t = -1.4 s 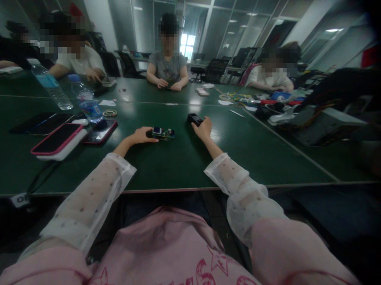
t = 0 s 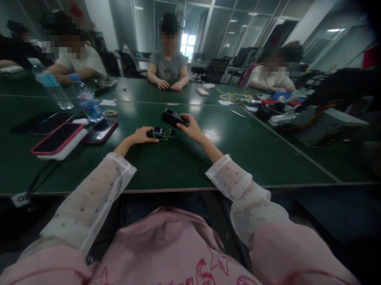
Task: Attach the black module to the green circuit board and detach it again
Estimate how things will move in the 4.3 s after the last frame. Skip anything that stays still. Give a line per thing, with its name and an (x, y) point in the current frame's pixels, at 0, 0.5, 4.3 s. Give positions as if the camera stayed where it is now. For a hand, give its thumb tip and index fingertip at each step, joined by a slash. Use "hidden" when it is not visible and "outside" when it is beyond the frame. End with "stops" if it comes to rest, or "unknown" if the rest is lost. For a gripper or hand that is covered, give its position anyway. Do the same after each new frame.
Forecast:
black plastic module: (174, 119) (167, 125) (164, 133)
right hand: (177, 125)/(180, 116) (169, 131)/(171, 121) (168, 141)/(168, 129)

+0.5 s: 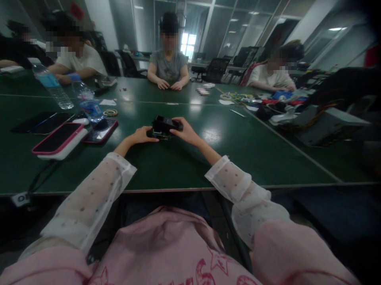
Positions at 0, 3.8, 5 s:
black plastic module: (167, 125) (164, 132) (175, 117)
right hand: (169, 131)/(172, 121) (168, 140)/(168, 128) (174, 125)/(180, 115)

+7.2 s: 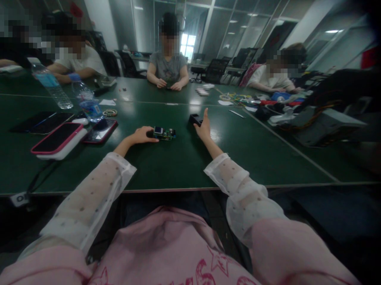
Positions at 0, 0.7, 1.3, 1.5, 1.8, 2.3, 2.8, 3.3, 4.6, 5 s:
black plastic module: (195, 120) (192, 115) (167, 126) (167, 125) (167, 127) (163, 133) (163, 133) (163, 133) (163, 132) (165, 129)

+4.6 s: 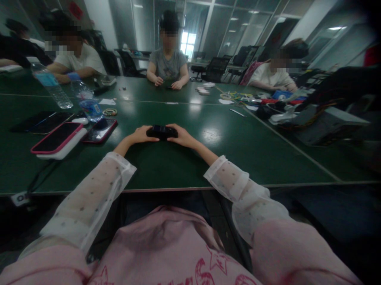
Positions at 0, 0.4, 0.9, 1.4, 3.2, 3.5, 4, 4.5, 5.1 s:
black plastic module: (163, 131) (165, 128) (188, 114) (190, 122) (164, 130) stops
right hand: (168, 140)/(166, 127) (168, 136)/(168, 123) (185, 119)/(193, 110) (186, 127)/(195, 118) (169, 138)/(168, 126) stops

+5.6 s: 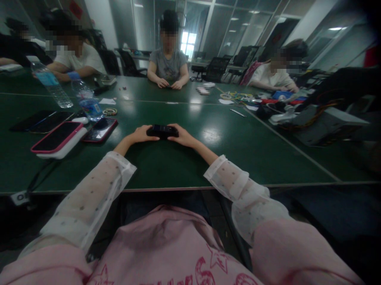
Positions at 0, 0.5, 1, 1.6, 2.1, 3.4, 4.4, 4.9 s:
black plastic module: (163, 131) (172, 118) (192, 118) (191, 120) (191, 120) (168, 123) (162, 132) (163, 131)
right hand: (169, 139)/(167, 127) (173, 125)/(176, 114) (191, 123)/(198, 116) (190, 121)/(199, 118) (189, 120)/(197, 118) (170, 129)/(171, 118) (168, 141)/(167, 128) (166, 139)/(167, 127)

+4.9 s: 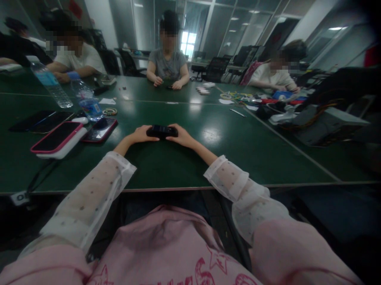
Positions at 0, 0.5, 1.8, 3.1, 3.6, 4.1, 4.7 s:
black plastic module: (163, 131) (171, 119) (189, 123) (164, 125) (162, 131) stops
right hand: (166, 139)/(167, 127) (173, 124)/(176, 117) (194, 114)/(201, 110) (167, 131)/(168, 119) (168, 139)/(166, 128) stops

